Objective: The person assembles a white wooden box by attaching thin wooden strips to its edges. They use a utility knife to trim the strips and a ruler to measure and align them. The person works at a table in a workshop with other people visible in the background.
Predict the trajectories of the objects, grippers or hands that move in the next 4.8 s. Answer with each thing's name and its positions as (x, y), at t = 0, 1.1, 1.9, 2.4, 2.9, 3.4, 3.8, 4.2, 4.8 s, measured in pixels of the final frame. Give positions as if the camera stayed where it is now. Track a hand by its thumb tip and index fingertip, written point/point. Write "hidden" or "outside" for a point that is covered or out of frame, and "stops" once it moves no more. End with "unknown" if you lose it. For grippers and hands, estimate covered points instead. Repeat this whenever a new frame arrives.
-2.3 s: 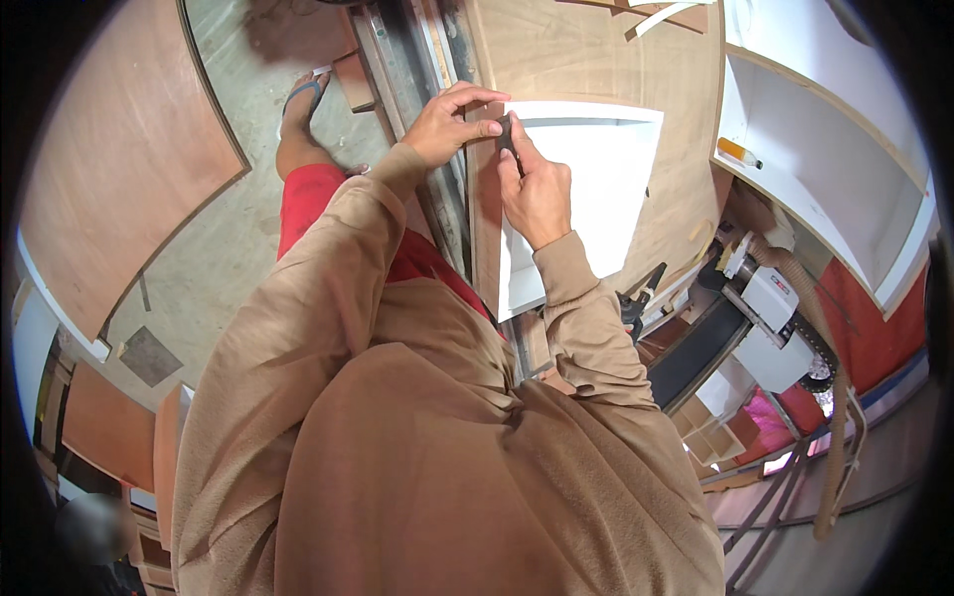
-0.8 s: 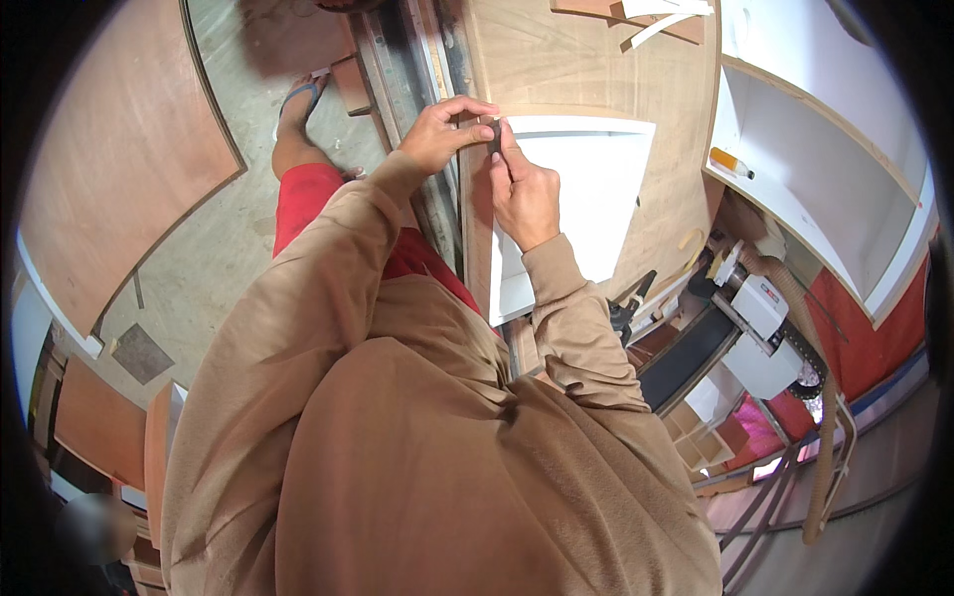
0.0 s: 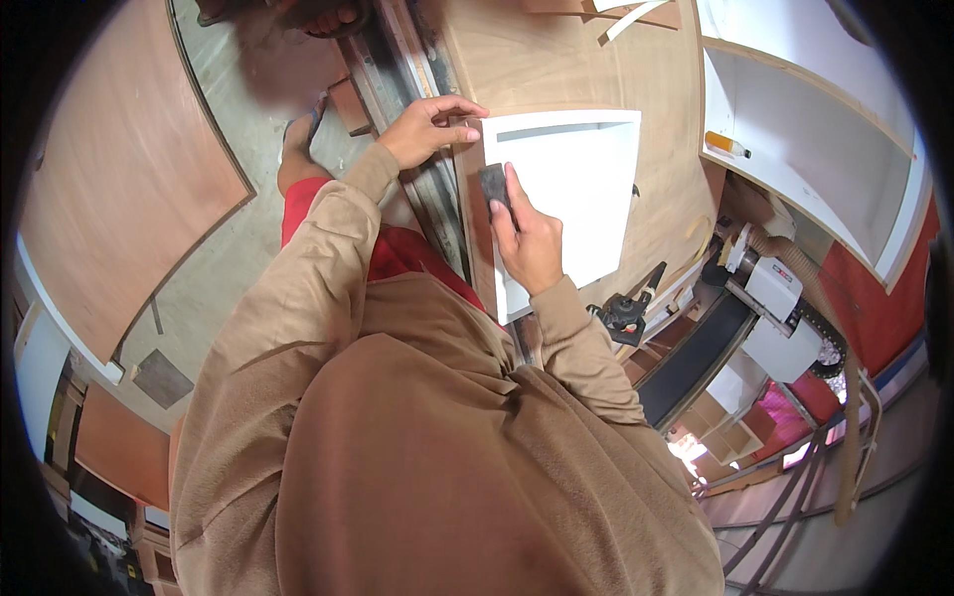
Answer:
white wooden box: (563, 206) (525, 184) (539, 191) (526, 183) (535, 182) (552, 170) (542, 168) (547, 180) (547, 180)
small dark sandpaper piece: (493, 185) (545, 302) (576, 282) stops
flat metal ruler-like blade: hidden (623, 193) (623, 193) (623, 193) (623, 193) (623, 193) (623, 193) (620, 189) (604, 164)
left hand: (474, 132)/(482, 118) (462, 114)/(437, 79) (475, 198)/(458, 195) (466, 204)/(452, 199) (480, 183)/(465, 177) (526, 85)/(510, 72) (520, 83)/(513, 68) (370, 92)/(368, 80) (231, 376)/(213, 362)
right hand: (498, 204)/(508, 162) (534, 307)/(539, 304) (563, 280)/(568, 276) (589, 244)/(606, 241) (590, 245)/(598, 242) (517, 281)/(522, 286) (509, 278)/(513, 286) (609, 231)/(614, 226) (607, 210)/(615, 211)

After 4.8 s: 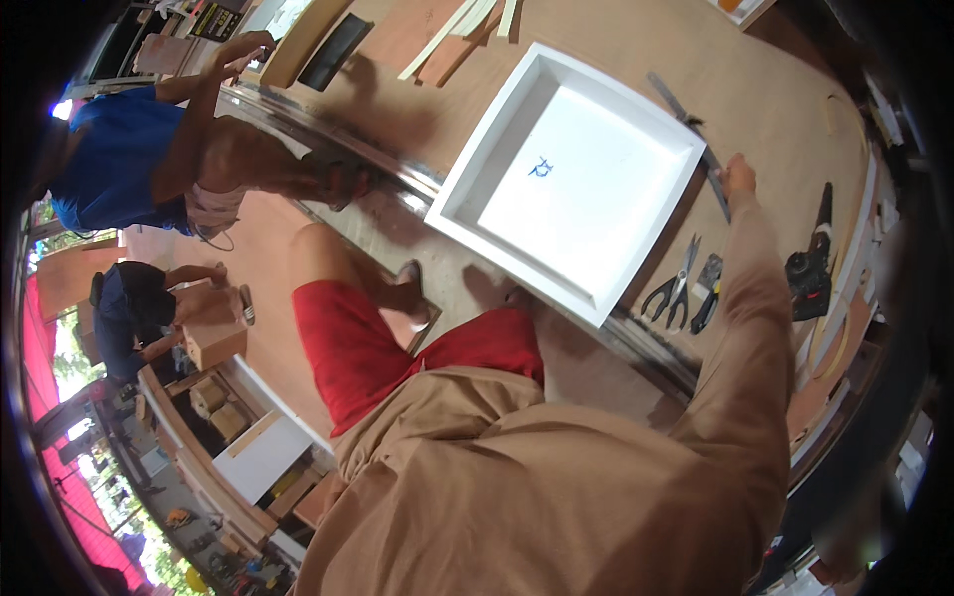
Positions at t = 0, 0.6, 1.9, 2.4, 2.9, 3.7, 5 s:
flat metal ruler-like blade: (689, 124) (692, 127) (683, 114) (729, 144) (718, 130) (623, 348) (545, 281)
left hand: (368, 416)/(366, 411) (412, 221)/(372, 243) (435, 83)/(449, 60) (440, 92)/(457, 62) (400, 125)/(411, 75) (530, 340)/(566, 303) (456, 292)/(443, 275)
right hand: (725, 168)/(734, 164) (722, 178)/(728, 170) (678, 113)/(686, 110) (733, 168)/(747, 175) (737, 174)/(745, 170) (571, 347)/(579, 340) (576, 324)/(571, 308)

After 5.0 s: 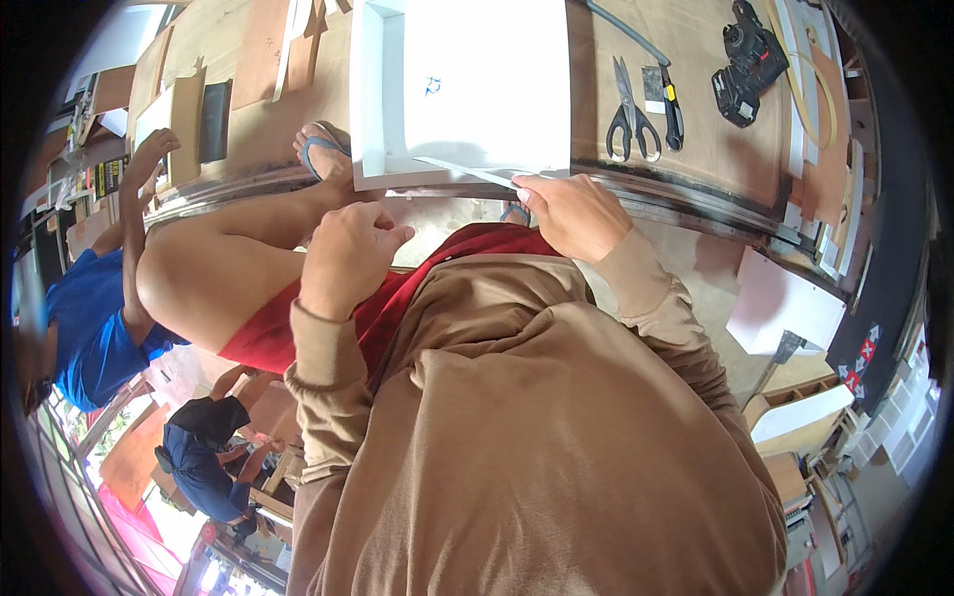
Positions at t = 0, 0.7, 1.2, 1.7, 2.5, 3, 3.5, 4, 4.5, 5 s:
flat metal ruler-like blade: (484, 174) (426, 166) (432, 170) (443, 182) (446, 182) (446, 183) (443, 181) (450, 182) (488, 161) (470, 179)
left hand: (400, 229)/(383, 222) (387, 149)/(395, 132) (404, 155)/(414, 149) (407, 178)/(415, 176) (411, 181)/(418, 183) (411, 180)/(417, 183) (407, 179)/(416, 179) (414, 189)/(422, 188) (429, 176)/(433, 171) (433, 172)/(433, 170)
right hand: (533, 191)/(524, 183) (494, 191)/(501, 183) (470, 168)/(474, 170) (470, 176)/(482, 182) (485, 175)/(492, 187) (482, 173)/(486, 182) (476, 171)/(486, 179) (479, 176)/(488, 181) (552, 138)/(558, 145) (509, 162)/(511, 165)

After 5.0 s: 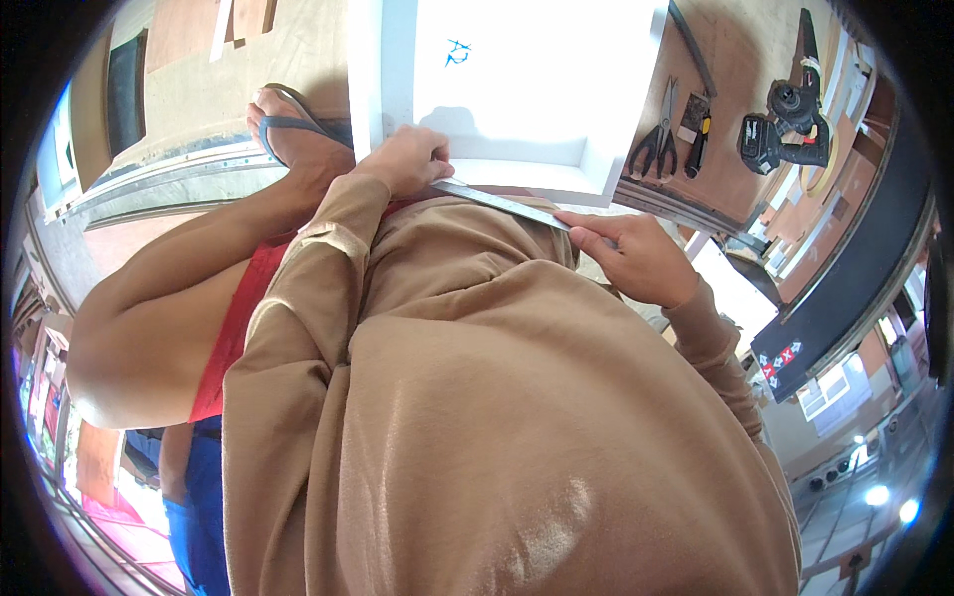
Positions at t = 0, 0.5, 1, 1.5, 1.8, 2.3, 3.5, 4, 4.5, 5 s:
flat metal ruler-like blade: (502, 204) (488, 198) (481, 192) (478, 182) (481, 188) (478, 190) (501, 197) (508, 189) (509, 180) (548, 182)
left hand: (440, 166)/(439, 160) (432, 186)/(438, 176) (424, 181)/(427, 177) (420, 177)/(428, 167) (422, 177)/(435, 168) (423, 180)/(424, 178) (438, 183)/(450, 168) (441, 190)/(445, 178) (438, 188)/(437, 177) (431, 175)/(431, 144)
right hand: (575, 232)/(564, 215) (544, 223)/(534, 210) (536, 211)/(528, 201) (539, 193)/(521, 176) (543, 212)/(523, 196) (530, 208)/(511, 199) (559, 222)/(542, 205) (565, 211)/(551, 196) (559, 197)/(552, 162) (630, 204)/(621, 185)

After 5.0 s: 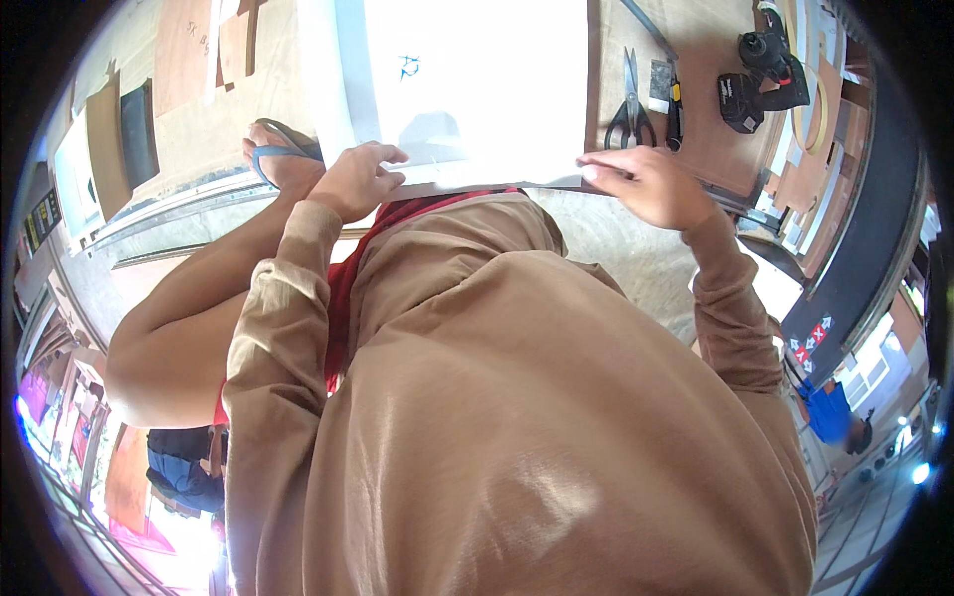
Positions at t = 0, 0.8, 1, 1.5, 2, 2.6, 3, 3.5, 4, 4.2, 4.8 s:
flat metal ruler-like blade: (507, 168) (541, 184) (537, 194) (536, 191) (546, 182) (518, 190) (528, 185) (509, 185) stops
left hand: (403, 183)/(403, 156) (445, 171)/(441, 172) (445, 169)/(442, 169) (452, 165)/(449, 167) (461, 147)/(461, 152) (440, 148)/(426, 137) (455, 178)/(454, 175) (451, 189)/(455, 180) (456, 185)/(452, 179) (450, 183)/(458, 178) (443, 182)/(446, 187)
right hand: (591, 173)/(585, 160) (630, 209)/(630, 202) (621, 216)/(621, 210) (609, 211)/(612, 203) (622, 202)/(622, 198) (586, 215)/(591, 219) (595, 211)/(597, 220) (582, 193)/(604, 224) (579, 199)/(581, 202) (582, 202)/(582, 201) (572, 199)/(568, 194)

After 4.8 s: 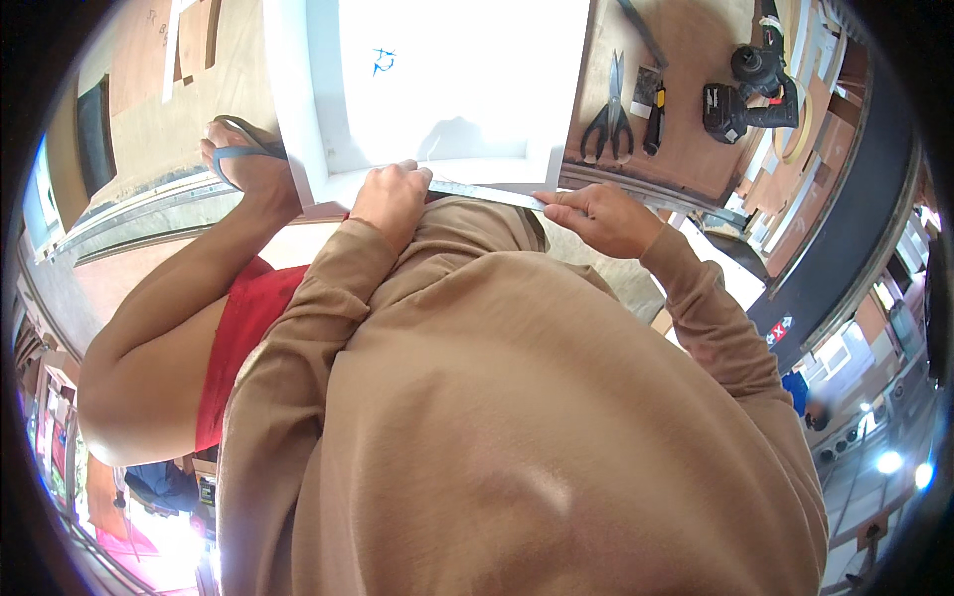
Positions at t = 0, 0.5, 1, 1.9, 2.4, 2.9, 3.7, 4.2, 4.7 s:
flat metal ruler-like blade: (487, 194) (477, 184) (489, 181) (492, 180) (485, 185) (484, 183) (495, 188) (494, 180) (507, 169)
left hand: (414, 185)/(417, 189) (415, 180)/(409, 183) (420, 189)/(411, 168) (422, 184)/(418, 175) (415, 189)/(416, 178) (416, 190)/(414, 181) (425, 186)/(427, 177) (427, 188)/(432, 179) (417, 171)/(421, 144)
right hand: (547, 210)/(541, 200) (535, 196)/(518, 172) (547, 186)/(544, 170) (542, 194)/(579, 152) (536, 196)/(562, 163) (531, 193)/(556, 164) (547, 206)/(577, 163) (543, 193)/(553, 163) (567, 187)/(583, 175)

